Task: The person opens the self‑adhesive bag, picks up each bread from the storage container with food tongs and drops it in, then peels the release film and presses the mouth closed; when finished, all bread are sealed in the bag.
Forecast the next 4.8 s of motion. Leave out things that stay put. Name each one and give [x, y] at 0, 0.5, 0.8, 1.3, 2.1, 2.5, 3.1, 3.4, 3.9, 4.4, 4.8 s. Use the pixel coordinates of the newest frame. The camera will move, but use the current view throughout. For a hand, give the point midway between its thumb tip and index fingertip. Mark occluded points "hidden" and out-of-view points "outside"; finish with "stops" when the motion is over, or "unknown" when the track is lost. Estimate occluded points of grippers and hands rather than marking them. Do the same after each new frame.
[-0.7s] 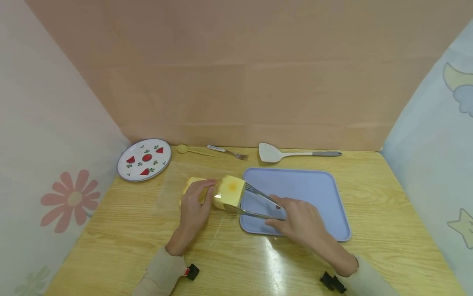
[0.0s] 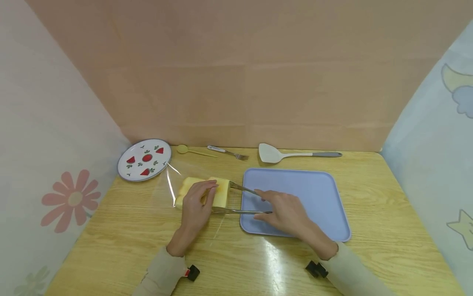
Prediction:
metal food tongs: [251, 203] [248, 202] [247, 204] [246, 204] [250, 203] [247, 203] [246, 204] [248, 204] [253, 202] [271, 201] [288, 197]
right hand: [258, 206] [255, 207] [253, 209] [253, 207] [257, 208] [254, 208] [253, 209] [254, 209] [261, 206] [278, 204] [296, 201]

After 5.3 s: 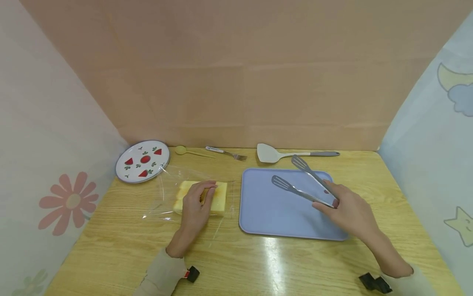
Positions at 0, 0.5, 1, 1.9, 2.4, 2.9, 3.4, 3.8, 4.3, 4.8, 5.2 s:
metal food tongs: [314, 188] [348, 188] [365, 191] [372, 199] [373, 199] stops
left hand: [218, 189] [218, 189] [218, 189] [217, 189] [217, 189] [217, 189] [216, 187] [213, 179] [220, 172] [224, 167] [224, 168]
right hand: [325, 193] [359, 196] [379, 197] [387, 202] [387, 201] [389, 201] [375, 192] [335, 202] [280, 223] [241, 231] [233, 226]

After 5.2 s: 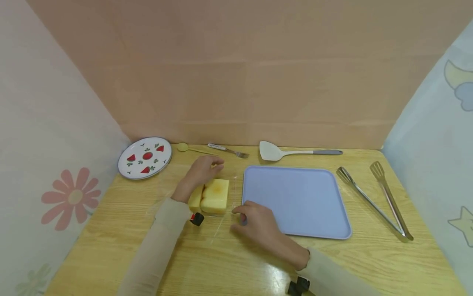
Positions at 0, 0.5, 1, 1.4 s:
yellow toast bread: [215, 196] [215, 196] [216, 188] [216, 183]
left hand: [226, 165] [225, 171] [217, 164] [202, 157]
right hand: [235, 223] [234, 223] [237, 207] [242, 196]

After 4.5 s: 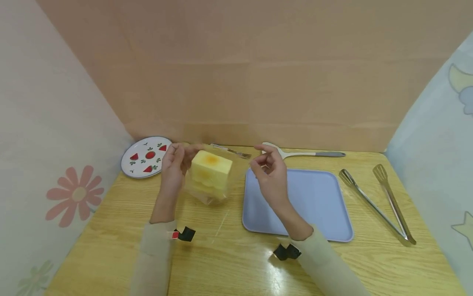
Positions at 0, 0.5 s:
right hand: [256, 155] [238, 164]

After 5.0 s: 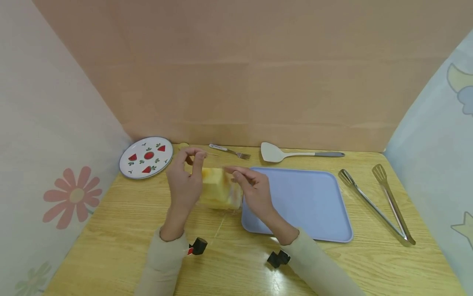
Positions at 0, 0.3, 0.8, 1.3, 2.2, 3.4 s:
thin release film strip: hidden [190, 152] [153, 154] [127, 167] hidden hidden
left hand: [205, 153] [179, 146] [119, 143] [58, 159] [135, 165] [160, 171]
right hand: [233, 171] [237, 168] [241, 164] stops

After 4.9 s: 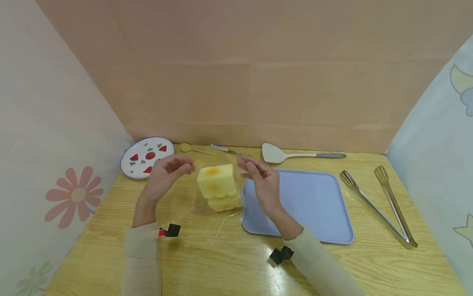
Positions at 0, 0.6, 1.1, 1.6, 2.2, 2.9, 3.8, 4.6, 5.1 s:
left hand: [192, 166] [191, 162] [189, 164] [188, 166] [191, 163] [194, 159] [194, 156] [196, 158] [197, 160]
right hand: [248, 160] [249, 160] [251, 162] [253, 171] [256, 171] [252, 167] [251, 169] [247, 170] [251, 168]

